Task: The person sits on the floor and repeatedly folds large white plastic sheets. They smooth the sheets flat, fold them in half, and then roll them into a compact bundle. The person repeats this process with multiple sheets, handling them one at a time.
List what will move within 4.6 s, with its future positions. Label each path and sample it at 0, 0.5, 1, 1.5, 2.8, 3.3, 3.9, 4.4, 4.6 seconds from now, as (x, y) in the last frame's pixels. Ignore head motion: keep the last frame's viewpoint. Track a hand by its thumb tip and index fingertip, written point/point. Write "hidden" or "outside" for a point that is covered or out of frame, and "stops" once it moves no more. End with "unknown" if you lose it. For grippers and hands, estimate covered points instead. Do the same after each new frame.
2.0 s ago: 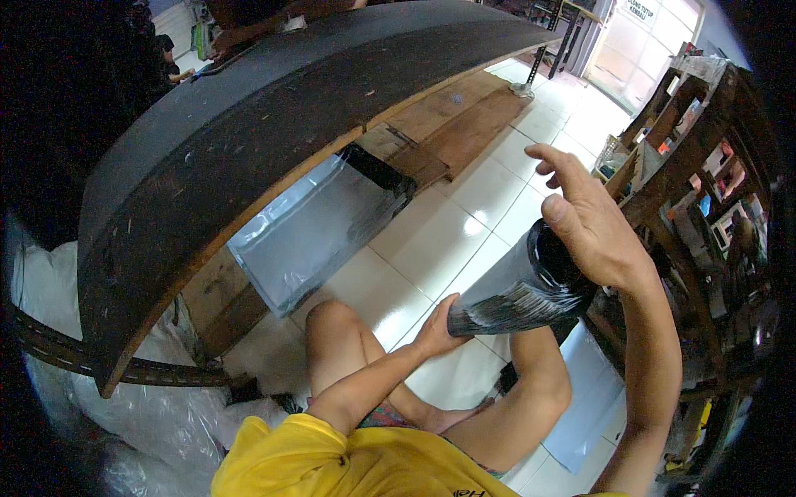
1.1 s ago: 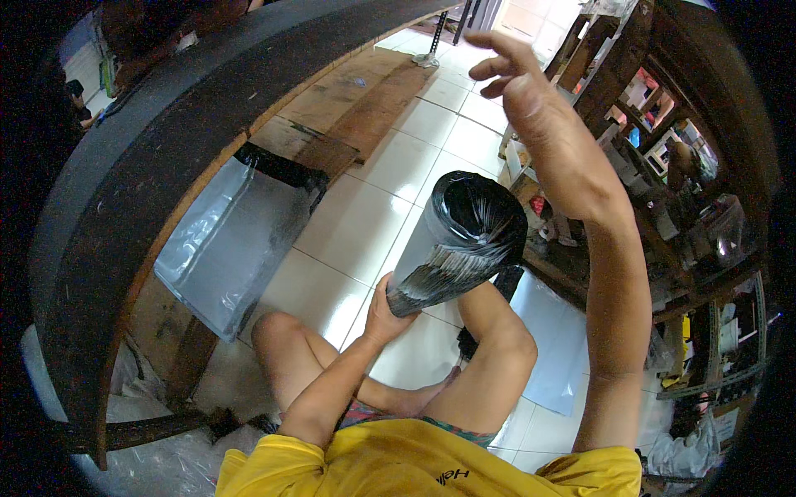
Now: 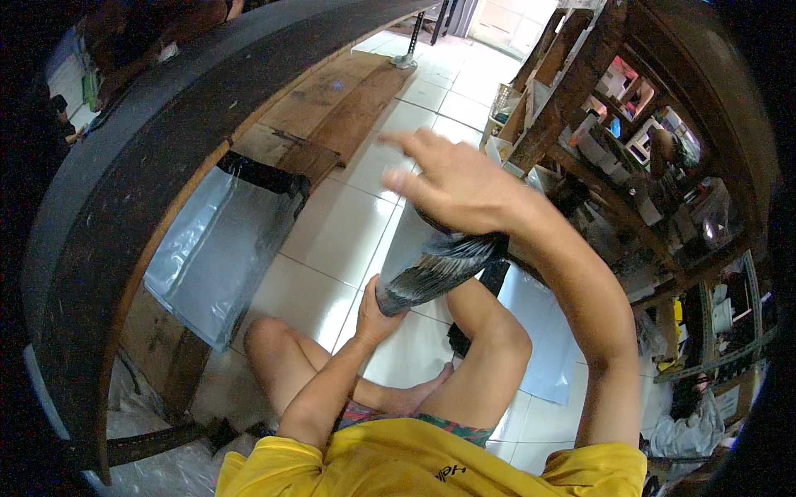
stack of white plastic mailer bags with black strips: (429, 257) (435, 251) (428, 258) (428, 252) (419, 232) (385, 264) (391, 283) (376, 282) (366, 281)
left hand: (407, 309)/(377, 273) (408, 308)/(378, 273) (405, 307)/(378, 274) (405, 307)/(378, 274) (390, 299)/(376, 279) (377, 303)/(361, 269) (386, 305)/(362, 281) (339, 291)/(330, 256) (329, 269)/(297, 248)
right hand: (391, 160)/(394, 116) (401, 138)/(398, 103) (392, 160)/(402, 129) (405, 133)/(411, 110) (437, 250)/(428, 243) (377, 272)/(391, 271) (406, 295)/(409, 295) (406, 304)/(414, 304) (407, 303)/(416, 303)

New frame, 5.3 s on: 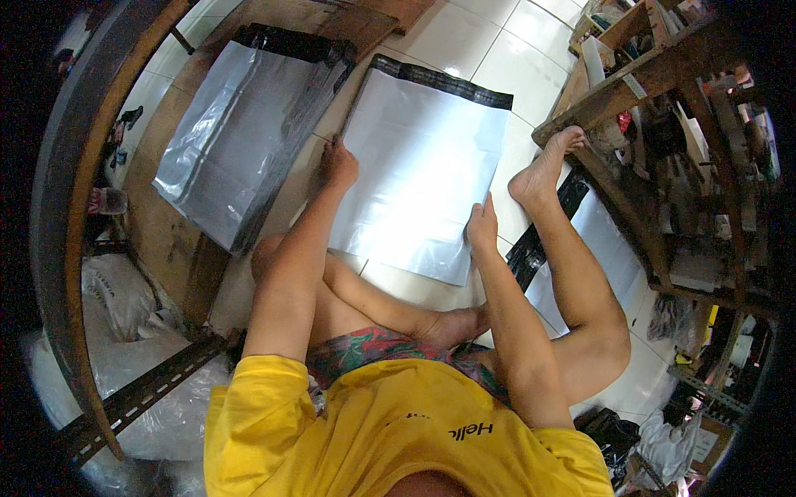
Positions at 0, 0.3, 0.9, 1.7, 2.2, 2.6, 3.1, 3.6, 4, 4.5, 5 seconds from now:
stack of white plastic mailer bags with black strips: (418, 169) (427, 169) (430, 173) (424, 174) (433, 171) (434, 175) (431, 173) stops
left hand: (343, 153)/(337, 137) (353, 149)/(348, 137) (352, 168)/(346, 164) (351, 191)/(346, 189) (364, 144)/(351, 140) (376, 109)/(367, 107) (374, 102)/(365, 101) (370, 119)/(360, 119) (365, 130)/(357, 134) (350, 188)/(338, 188) (347, 194)/(335, 193)
right hand: (479, 203)/(487, 193) (486, 209)/(488, 201) (497, 210)/(504, 210) (499, 218)/(506, 207) (504, 180)/(518, 181) (505, 145)/(514, 151) (504, 144)/(511, 151) (505, 150)/(510, 156) (504, 153)/(511, 156) (493, 215)/(502, 222) (490, 229)/(500, 233)

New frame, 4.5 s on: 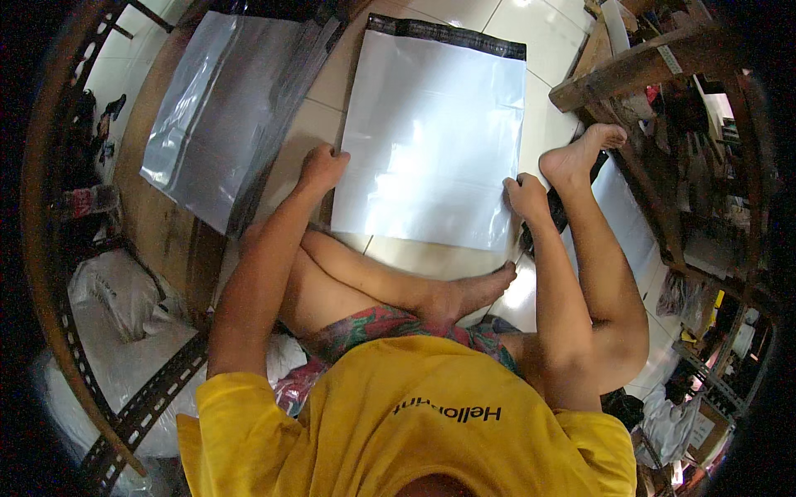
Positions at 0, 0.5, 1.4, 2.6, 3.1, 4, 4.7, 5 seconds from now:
left hand: (348, 154)/(335, 154) (345, 160)/(332, 160) (340, 173)/(327, 167) (413, 225)/(418, 177) (426, 248)/(444, 205) (423, 248)/(437, 200) (389, 246)/(409, 195) (390, 240)/(408, 189)
right hand: (505, 179)/(514, 186) (502, 194)/(512, 198) (504, 214)/(508, 206) (467, 193)/(465, 169) (461, 198)/(447, 177) (450, 225)/(470, 187) (466, 229)/(488, 192) (465, 226)/(487, 189)

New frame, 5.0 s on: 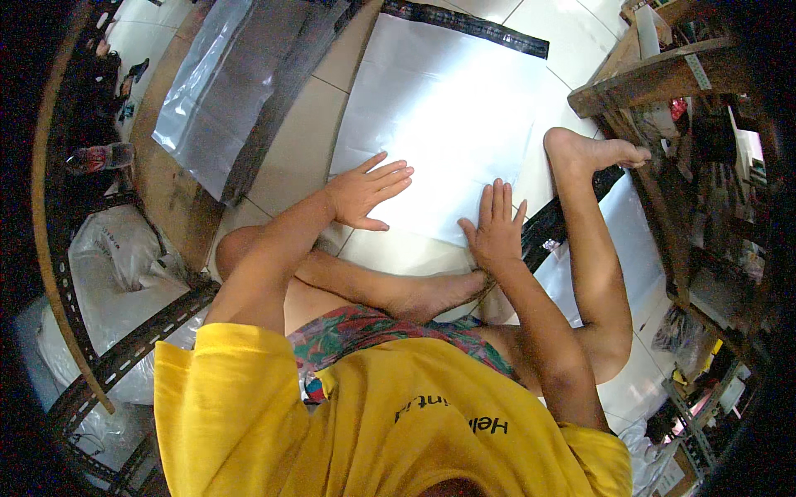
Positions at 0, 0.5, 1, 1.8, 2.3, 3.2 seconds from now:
left hand: (383, 225)/(408, 177) (365, 218)/(381, 170) (430, 231)/(443, 192) (431, 245)/(445, 207) stops
right hand: (463, 221)/(491, 187) (467, 224)/(499, 187) (467, 225)/(498, 189) (377, 189)/(351, 161) (385, 66)/(371, 38) (391, 72)/(392, 58)

